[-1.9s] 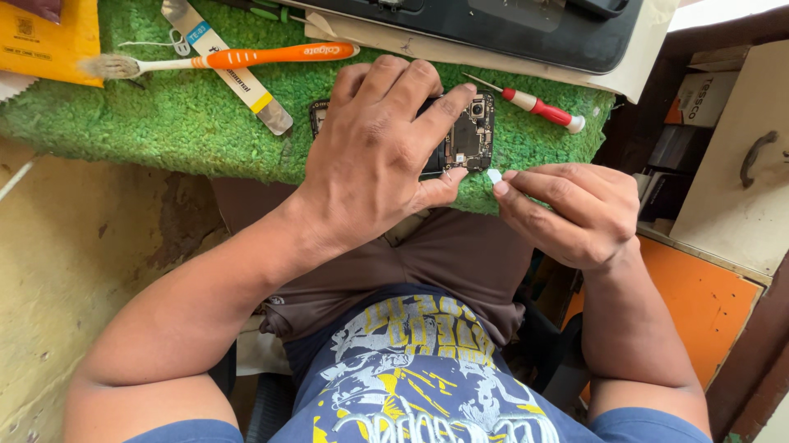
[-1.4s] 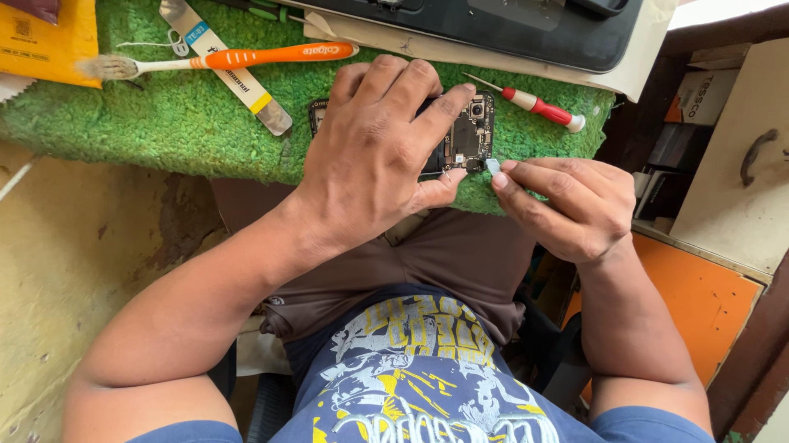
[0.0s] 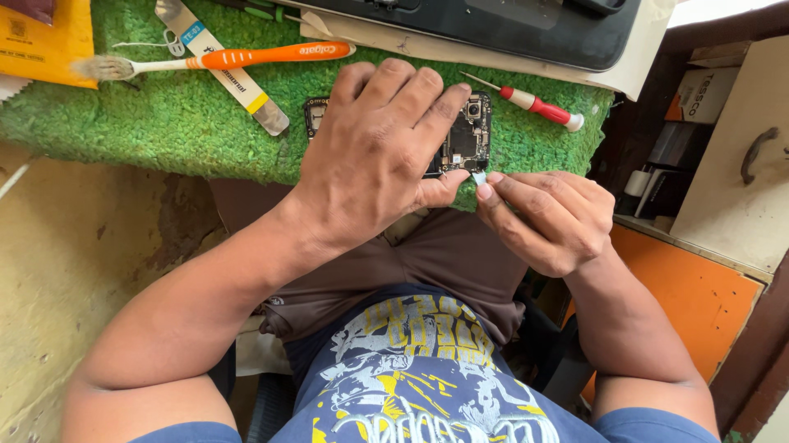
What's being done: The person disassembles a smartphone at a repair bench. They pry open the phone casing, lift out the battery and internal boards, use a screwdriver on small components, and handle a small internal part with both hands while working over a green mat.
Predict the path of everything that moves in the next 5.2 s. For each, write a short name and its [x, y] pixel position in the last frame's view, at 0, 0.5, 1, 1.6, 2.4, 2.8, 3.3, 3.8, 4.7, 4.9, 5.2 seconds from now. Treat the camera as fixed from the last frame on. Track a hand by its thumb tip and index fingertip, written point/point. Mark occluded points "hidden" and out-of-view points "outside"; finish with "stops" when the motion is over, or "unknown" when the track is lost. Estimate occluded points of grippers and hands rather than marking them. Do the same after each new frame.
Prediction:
small flat metal pry tool: [485, 183] [487, 192] [520, 145] [515, 143] [527, 129] [526, 119] [512, 128] [502, 133] [510, 136] stops
left hand: [453, 185]/[459, 87] [455, 179]/[457, 86] [450, 175]/[453, 98] [442, 174]/[451, 154] [427, 188]/[423, 82] [419, 195]/[432, 99] [419, 200]/[440, 104] [418, 199]/[438, 106] [423, 200]/[438, 105] [424, 197]/[440, 103] [426, 207]/[452, 107]
right hand: [483, 184]/[485, 189] [490, 192]/[490, 195] [523, 141]/[518, 142] [524, 147]/[516, 145] [520, 129]/[533, 121] [523, 126]/[536, 110] [520, 130]/[519, 118] [506, 127]/[500, 117] [526, 130]/[509, 126] [528, 130]/[515, 126] [522, 133]/[512, 126]

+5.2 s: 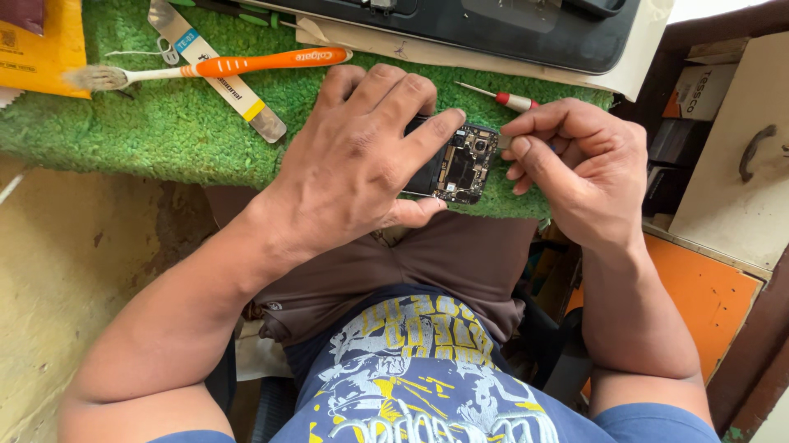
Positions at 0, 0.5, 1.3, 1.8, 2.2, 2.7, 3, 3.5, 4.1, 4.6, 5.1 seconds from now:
small flat metal pry tool: [510, 144] [511, 147] [515, 123] [509, 125] [505, 119] [497, 120] stops
left hand: [425, 214]/[451, 114] [450, 208]/[485, 123] [454, 213]/[487, 124] [453, 209]/[482, 124] [426, 211]/[479, 104] [415, 208]/[454, 95] [409, 205]/[445, 98] [410, 204]/[448, 146] [416, 197]/[438, 148] [410, 199]/[433, 148] [410, 199]/[433, 147]
right hand: [522, 139]/[511, 132] [520, 142]/[514, 137] [492, 214]/[507, 133] [471, 203]/[497, 126] [475, 202]/[493, 122] [469, 204]/[493, 128] stops

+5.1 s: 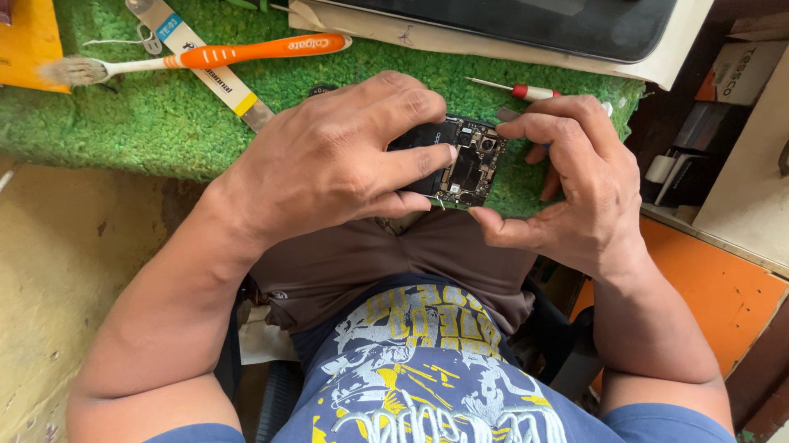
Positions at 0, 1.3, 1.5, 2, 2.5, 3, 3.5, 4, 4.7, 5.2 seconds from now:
left hand: [413, 208]/[439, 154] [412, 213]/[444, 158] [411, 215]/[442, 159] [409, 211]/[441, 158] [410, 211]/[442, 158] [416, 204]/[434, 179] [417, 207]/[431, 180] [415, 206]/[434, 180] [413, 207]/[432, 180] [412, 208]/[425, 179]

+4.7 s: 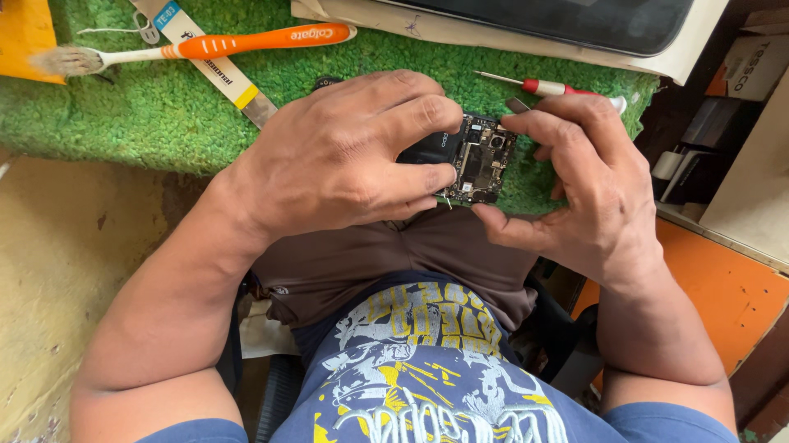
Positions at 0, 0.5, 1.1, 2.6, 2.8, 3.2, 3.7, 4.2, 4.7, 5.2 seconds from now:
small flat metal pry tool: [521, 107] [516, 110] [512, 109] [508, 112] [507, 113] [506, 113] [507, 106] [504, 113] [553, 140] [535, 126]
right hand: [484, 204]/[516, 122] [475, 204]/[514, 118] [478, 201]/[508, 117] [477, 205]/[517, 120] [479, 206]/[515, 125] [480, 206]/[511, 123] [478, 206]/[503, 114] [474, 204]/[504, 119] [569, 136]/[590, 124] [550, 117]/[550, 109]

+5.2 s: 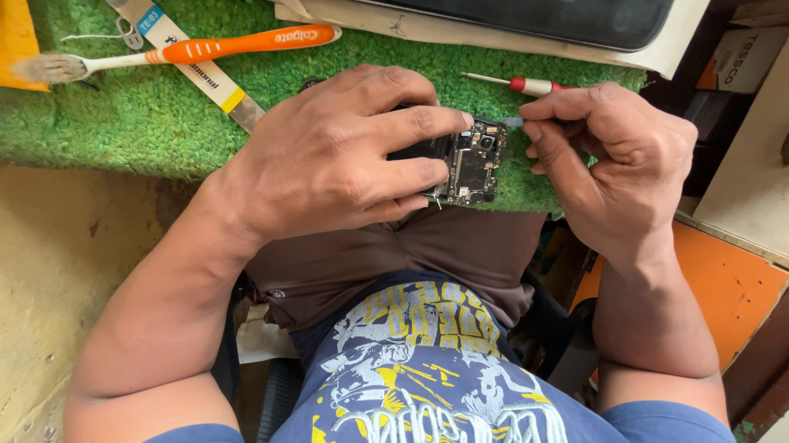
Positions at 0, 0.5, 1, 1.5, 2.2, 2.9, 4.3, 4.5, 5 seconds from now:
small flat metal pry tool: [523, 123] [524, 147] [510, 158] [511, 148] [502, 149] [497, 157] [489, 168] stops
left hand: [412, 198]/[431, 169] [418, 219]/[450, 156] [460, 208]/[503, 126] [465, 209]/[494, 129] [452, 209]/[491, 118] [447, 211]/[483, 124] [449, 212]/[474, 132] stops
right hand: [538, 113]/[537, 105] [528, 147]/[532, 134] [522, 167]/[513, 155] [540, 137]/[529, 143] [527, 138]/[519, 146] [511, 160]/[516, 153] [490, 176]/[491, 177] stops

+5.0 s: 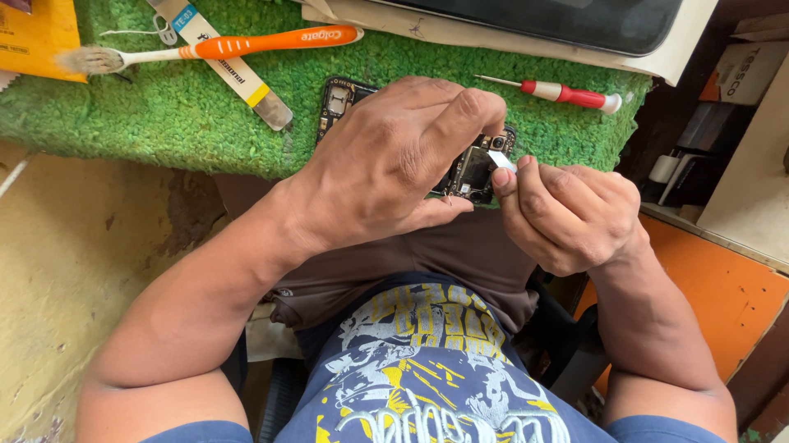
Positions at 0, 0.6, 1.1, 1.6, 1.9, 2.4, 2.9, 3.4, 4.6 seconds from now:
small flat metal pry tool: [505, 164] [539, 163] [529, 135] [519, 141] [515, 141] [516, 144] [512, 141] hidden [515, 144]
left hand: [465, 206]/[488, 123] [465, 207]/[495, 119] [456, 208]/[500, 129] [458, 209]/[495, 133] [457, 211]/[493, 134] [458, 206]/[484, 141] [457, 208]/[484, 140] [454, 205]/[481, 146] [453, 215]/[492, 158]
right hand: [504, 171]/[508, 176] [534, 160]/[541, 166] [542, 133]/[541, 127] [531, 127]/[527, 129] [522, 125]/[517, 128] [524, 124]/[515, 132] [522, 127]/[518, 138] [521, 127]/[514, 135] [527, 122]/[519, 139]

